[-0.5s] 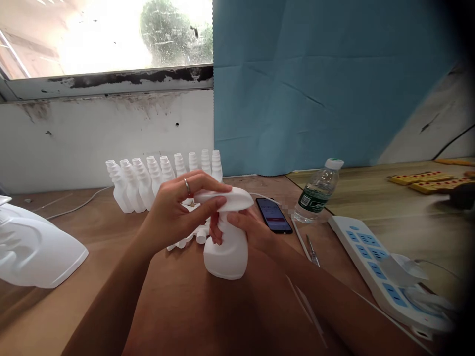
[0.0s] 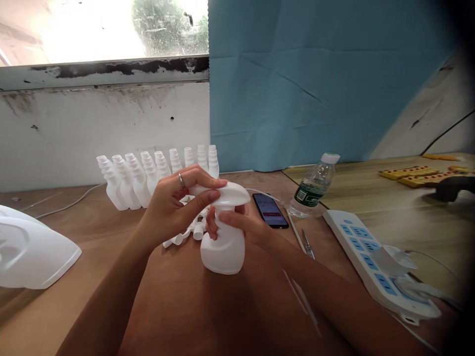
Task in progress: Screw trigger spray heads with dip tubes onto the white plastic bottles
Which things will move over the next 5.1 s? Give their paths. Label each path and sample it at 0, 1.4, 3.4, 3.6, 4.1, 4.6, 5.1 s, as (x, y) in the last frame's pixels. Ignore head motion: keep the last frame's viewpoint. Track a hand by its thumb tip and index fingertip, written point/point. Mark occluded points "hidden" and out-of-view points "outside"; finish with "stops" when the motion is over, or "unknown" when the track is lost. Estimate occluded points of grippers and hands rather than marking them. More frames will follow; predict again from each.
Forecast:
white plastic bottle: (223, 247) (222, 250) (69, 252) stops
white trigger spray head with dip tube: (226, 195) (225, 199) (21, 201) stops
white trigger spray head: hidden (178, 238) (178, 238) (178, 238) (207, 269) (224, 254) (224, 256)
small white ring washer: hidden hidden (249, 235) (249, 236) (239, 242) (226, 249) hidden
left hand: (221, 194)/(226, 187) (218, 198)/(223, 190) (144, 264)/(134, 247) (176, 252)/(179, 233) (202, 276)/(205, 262) (226, 260)/(229, 243) (222, 264)/(228, 253)
right hand: (223, 215)/(215, 209) (221, 215)/(214, 213) (251, 236)/(244, 233) (250, 236)/(247, 235) (245, 235)/(243, 239) (238, 256)/(227, 254) (231, 259)/(224, 256)

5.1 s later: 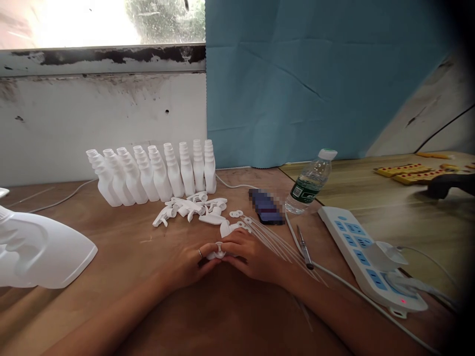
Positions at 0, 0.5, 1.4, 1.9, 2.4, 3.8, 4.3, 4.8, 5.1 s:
white trigger spray head: (217, 253) (223, 253) (224, 258) (230, 261) (228, 260) (225, 260) (222, 262) (221, 261) (217, 261)
thin translucent dip tube: hidden hidden hidden hidden hidden (254, 212) (247, 209) (241, 209) (230, 219)
left hand: (216, 260)/(222, 250) (215, 263)/(217, 258) (216, 266)/(224, 256) (220, 270)/(223, 259) (220, 270)/(223, 253) (221, 271)/(230, 248) (224, 272)/(230, 252) (224, 270)/(229, 259) (225, 269)/(226, 265)
right hand: (225, 256)/(218, 253) (234, 245)/(226, 242) (226, 261)/(219, 257) (246, 224)/(242, 226) (272, 227)/(272, 232) (239, 237)/(242, 244) (225, 250)/(229, 257) (221, 248)/(229, 258) (220, 253)/(227, 264)

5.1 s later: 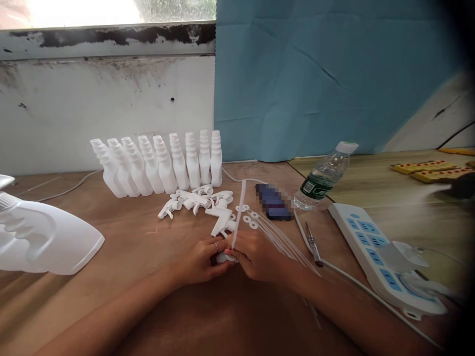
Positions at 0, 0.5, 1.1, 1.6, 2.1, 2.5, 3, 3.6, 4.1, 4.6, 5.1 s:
white plastic bottle: (108, 170) (108, 170) (108, 171) (98, 170) (180, 212) (182, 215) (182, 216) (225, 232) (218, 247) (214, 257) (226, 264)
white trigger spray head: (226, 256) (231, 243) (275, 197) (282, 194) (309, 180) (317, 180) (317, 179) (283, 185) (218, 179) (224, 189) (229, 191)
thin translucent dip tube: (239, 214) (191, 220) (246, 148) (242, 160) (256, 185) (261, 191) (262, 191) hidden hidden hidden hidden
left hand: (232, 264)/(233, 260) (223, 253)/(223, 233) (121, 189)/(98, 184) (104, 193)/(89, 189) (148, 205)/(157, 204) (153, 205)/(162, 204) (155, 207)/(164, 205) (193, 224)/(198, 217) (217, 254)/(209, 219) (215, 192)/(219, 189) (219, 192)/(223, 187)
right hand: (228, 248)/(236, 259) (232, 249)/(235, 240) (275, 201)/(276, 197) (283, 197)/(283, 195) (314, 182)/(313, 183) (324, 179)/(319, 180) (324, 179)/(319, 179) (290, 192)/(285, 184) (225, 181)/(221, 179) (231, 214)/(217, 199) (222, 221)/(213, 193)

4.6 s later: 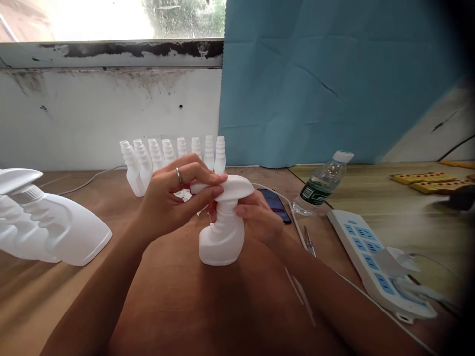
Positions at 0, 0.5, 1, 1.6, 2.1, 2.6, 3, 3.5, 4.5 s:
white plastic bottle: (222, 238) (226, 243) (224, 242) (227, 243) (227, 249) (125, 235) (91, 233) stops
white trigger spray head: (230, 188) (233, 190) (232, 189) (232, 189) (236, 197) (79, 187) (31, 183) (55, 179) (55, 179)
left hand: (222, 190)/(226, 187) (225, 190)/(229, 186) (223, 188)/(227, 185) (218, 190)/(225, 177) (209, 264)/(207, 239) (124, 260)/(108, 244) (93, 254)/(68, 238) (125, 254)/(110, 240) (224, 236)/(230, 236)
right hand: (235, 209)/(223, 197) (227, 215)/(219, 192) (227, 209)/(215, 189) (225, 213)/(218, 199) (225, 231)/(214, 223) (234, 218)/(227, 206) (260, 213)/(256, 216) (253, 225)/(245, 219) (246, 227)/(241, 228)

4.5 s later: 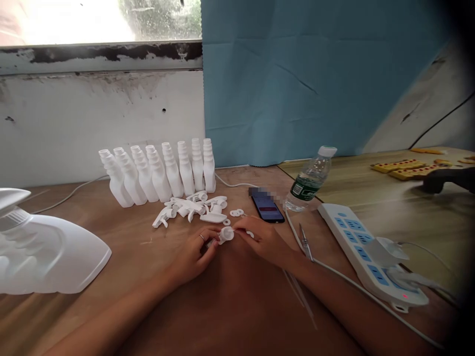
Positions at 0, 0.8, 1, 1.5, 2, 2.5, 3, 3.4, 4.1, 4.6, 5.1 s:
white trigger spray head: (223, 235) (226, 245) (225, 244) (221, 248) (219, 249) (222, 249) stops
thin translucent dip tube: hidden hidden hidden hidden hidden hidden hidden hidden hidden (294, 209) (268, 206)
left hand: (216, 242)/(222, 242) (213, 246)/(227, 239) (213, 247)/(232, 241) (221, 255)/(231, 241) (219, 255)/(225, 243) (220, 256)/(228, 245) (219, 255)/(227, 243) (218, 257)/(226, 246) (219, 256)/(223, 247) (221, 259)/(227, 239) (222, 260)/(228, 237)
right hand: (238, 231)/(233, 233) (241, 242)/(229, 241) (237, 248)/(231, 246) (230, 250)/(223, 245) (230, 249)/(223, 247) (230, 251)/(224, 250) (229, 250)/(221, 240) (231, 255)/(218, 239) (255, 221)/(247, 219) (258, 205)/(254, 202) (233, 233)/(234, 241)

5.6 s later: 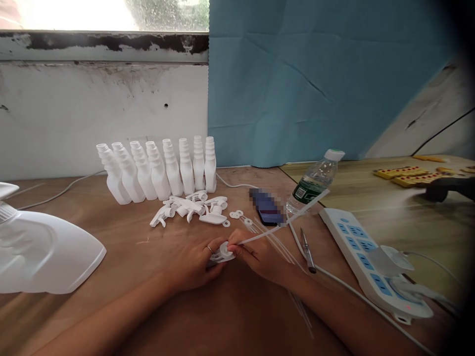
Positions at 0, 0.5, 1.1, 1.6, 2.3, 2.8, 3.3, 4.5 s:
white plastic bottle: (114, 176) (114, 176) (114, 176) (114, 176) (113, 174) (95, 183) (183, 220) (208, 241)
white trigger spray head: (223, 253) (224, 255) (222, 256) (223, 270) (236, 260) (251, 247) (304, 197) (350, 170)
thin translucent dip tube: (282, 225) (259, 212) (259, 244) (229, 202) (247, 204) (249, 197) (260, 195) (288, 203)
left hand: (221, 265)/(228, 242) (223, 264)/(231, 241) (223, 264)/(229, 248) (223, 273)/(221, 257) (128, 195)/(109, 188) (109, 203)/(90, 197) (171, 228)/(167, 214) (188, 246)/(191, 225)
right hand: (231, 246)/(231, 253) (227, 240)/(237, 251) (223, 245)/(229, 256) (228, 260)/(217, 261) (245, 254)/(233, 245) (253, 243)/(251, 230) (290, 204)/(291, 190) (359, 176)/(328, 176)

